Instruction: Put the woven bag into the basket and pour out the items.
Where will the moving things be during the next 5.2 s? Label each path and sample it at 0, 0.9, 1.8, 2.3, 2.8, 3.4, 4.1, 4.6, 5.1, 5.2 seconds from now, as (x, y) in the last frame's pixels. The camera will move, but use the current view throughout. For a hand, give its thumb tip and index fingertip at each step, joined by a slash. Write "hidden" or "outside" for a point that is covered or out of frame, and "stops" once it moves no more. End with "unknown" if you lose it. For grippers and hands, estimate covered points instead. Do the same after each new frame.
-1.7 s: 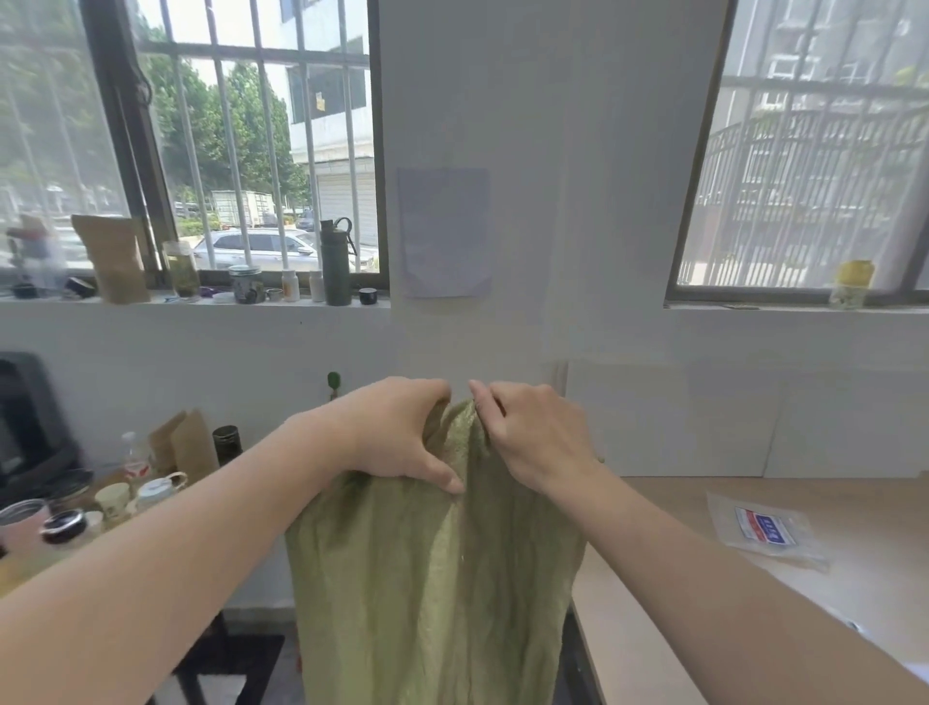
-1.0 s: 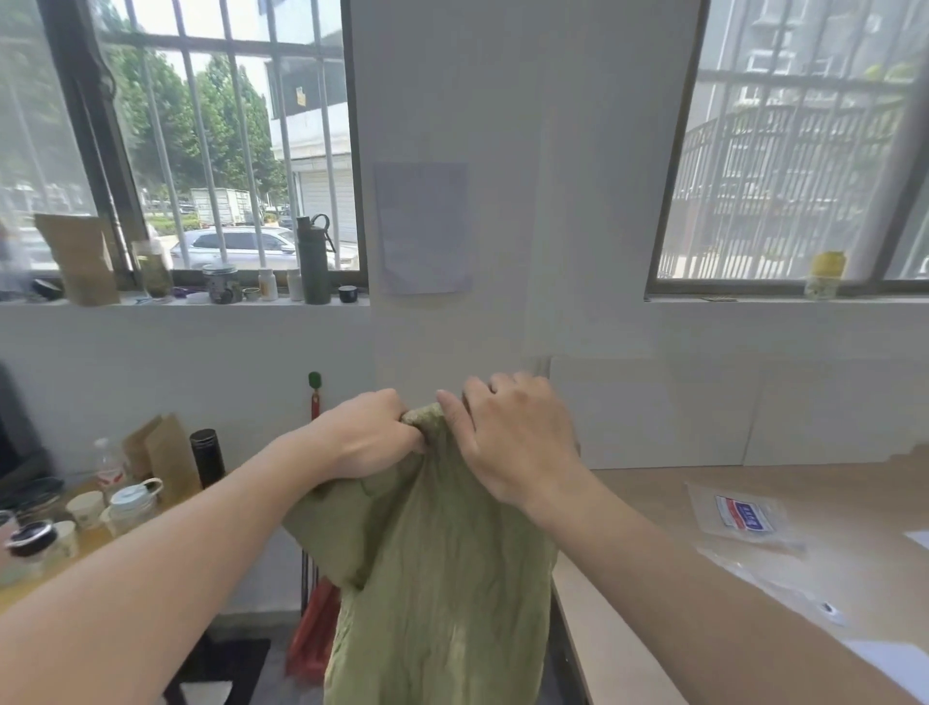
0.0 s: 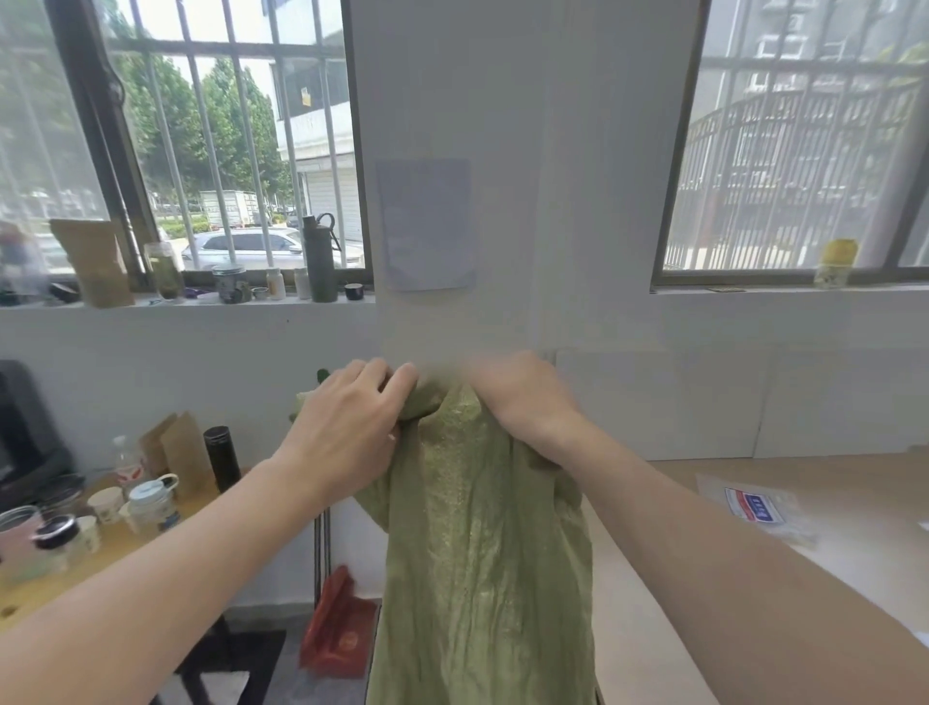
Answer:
green woven bag: (479, 545) (421, 533) (439, 534) (474, 533) (473, 533) (461, 531) (467, 549) (461, 532) (451, 545) (450, 546)
left hand: (380, 425)/(401, 382) (418, 396)/(419, 426) (440, 431)/(421, 419) (477, 436)/(462, 420) (457, 439)/(440, 425) (459, 418)/(446, 409) (479, 447)/(462, 397) (453, 401)/(420, 416) (462, 453)/(424, 451) (461, 475)/(436, 446)
right hand: (476, 359)/(514, 399) (444, 447)/(469, 388) (474, 452)/(466, 394) (527, 410)/(523, 413) (525, 432)/(523, 435) (554, 428)/(534, 379) (551, 427)/(541, 429) (501, 466)/(514, 360) (538, 410)/(521, 423) (529, 416)/(513, 426)

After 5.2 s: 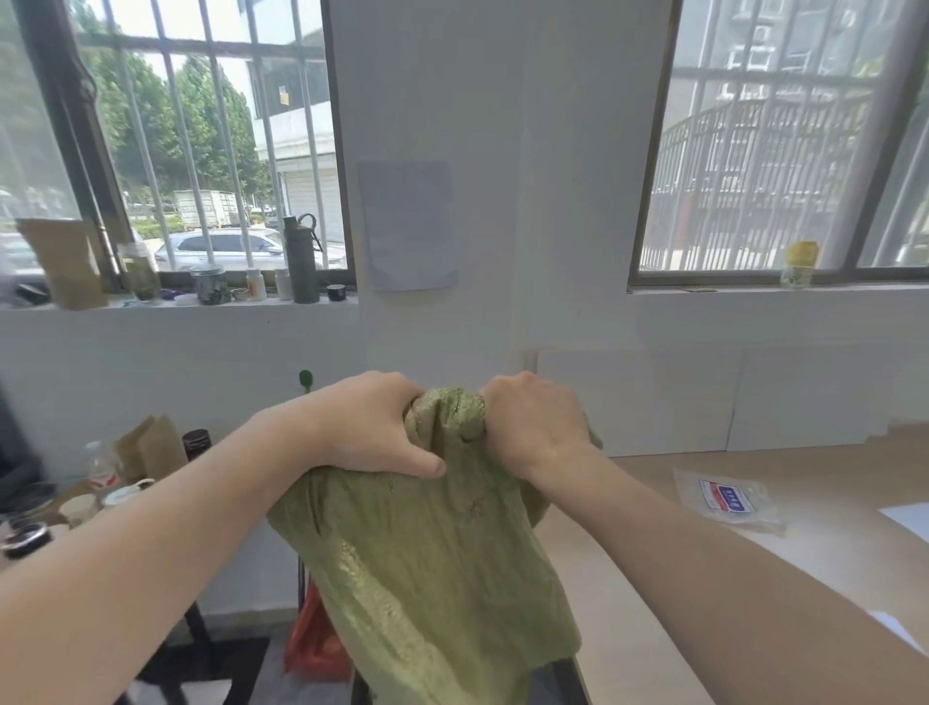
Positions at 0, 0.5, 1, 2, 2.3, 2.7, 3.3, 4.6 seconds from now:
green woven bag: (436, 535) (452, 529) (451, 514) (428, 513) (433, 522) (409, 522) (421, 487) (403, 508)
left hand: (446, 466)/(422, 440) (419, 453)/(404, 444) (437, 435)/(435, 450) (409, 437)/(409, 410) (407, 415)/(411, 418) (424, 457)/(428, 435) (411, 429)/(403, 406) (469, 463)/(425, 378)
right hand: (510, 410)/(495, 419) (501, 443)/(496, 429) (510, 424)/(498, 378) (467, 439)/(459, 384) (463, 460)/(466, 361) (492, 414)/(478, 405) (474, 425)/(467, 410) (486, 387)/(472, 394)

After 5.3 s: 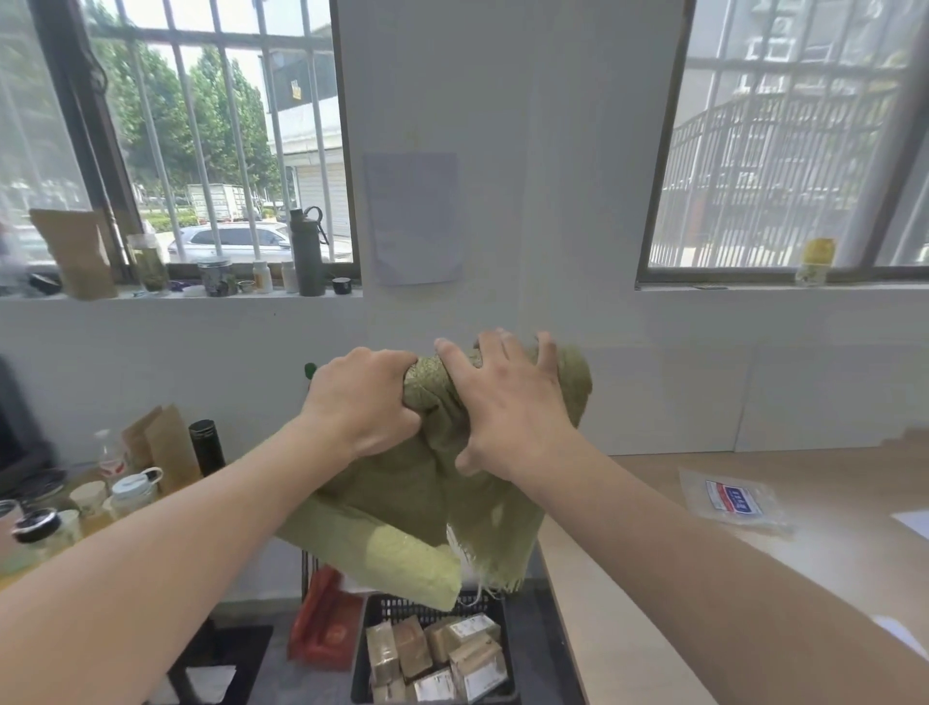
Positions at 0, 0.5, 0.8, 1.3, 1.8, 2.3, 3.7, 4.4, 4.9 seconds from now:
green woven bag: (436, 480) (402, 523) (387, 527) (414, 435) (418, 448) (414, 472) (424, 433) (427, 443) (427, 423)
left hand: (406, 409)/(408, 399) (418, 439)/(415, 430) (435, 446)/(419, 425) (356, 457)/(361, 401) (384, 420)/(366, 425) (433, 460)/(414, 447) (413, 437)/(391, 432) (382, 431)/(375, 411) (389, 427)/(375, 427)
right hand: (463, 458)/(447, 340) (495, 404)/(476, 391) (483, 385)/(466, 399) (477, 427)/(474, 416) (452, 459)/(456, 337) (497, 419)/(497, 407) (496, 405)/(466, 388) (460, 458)/(448, 417) (432, 458)/(438, 350)

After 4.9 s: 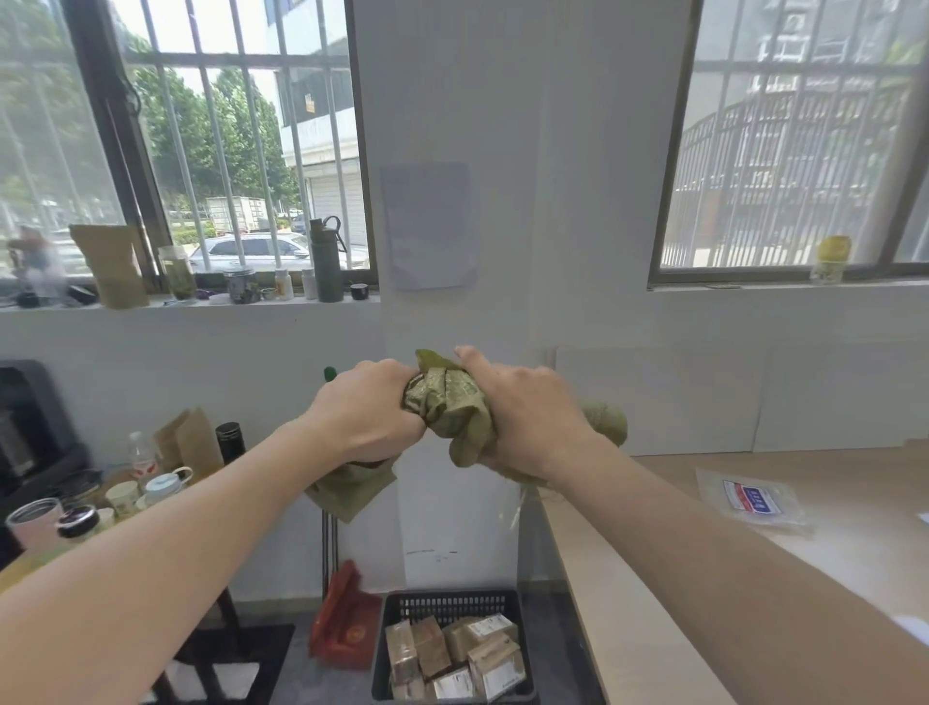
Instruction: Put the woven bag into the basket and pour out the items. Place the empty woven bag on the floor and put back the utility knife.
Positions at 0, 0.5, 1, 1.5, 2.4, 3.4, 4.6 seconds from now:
green woven bag: (450, 414) (446, 429) (398, 453) (401, 523) (482, 693) outside outside
left hand: (414, 418)/(402, 417) (406, 440)/(389, 440) (368, 480)/(362, 424) (277, 496)/(279, 450) (398, 662)/(388, 636) outside outside
right hand: (454, 447)/(459, 346) (467, 439)/(477, 413) (425, 465)/(429, 443) (391, 583)/(403, 580) outside outside outside

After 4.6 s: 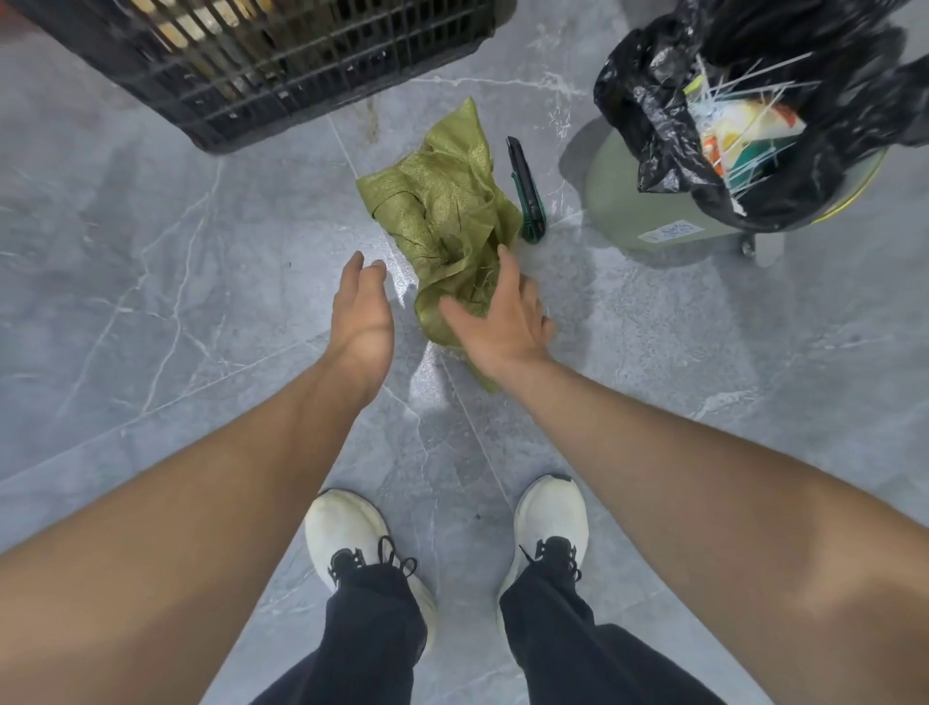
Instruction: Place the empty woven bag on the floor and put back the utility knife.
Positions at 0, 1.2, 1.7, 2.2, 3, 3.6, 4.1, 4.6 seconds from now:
green woven bag: (453, 240) (477, 232) stops
black and green utility knife: (525, 190) (525, 190) (525, 190) (526, 174) (503, 56) outside hidden hidden
left hand: (373, 266)/(356, 248) (461, 194)/(442, 178) (468, 142)/(481, 143) (471, 123)/(484, 128) (411, 6)/(437, 2) outside unknown
right hand: (442, 296)/(506, 243) (547, 224)/(557, 215) (529, 214)/(516, 206) (526, 209)/(548, 183) (501, 94)/(491, 80) outside unknown

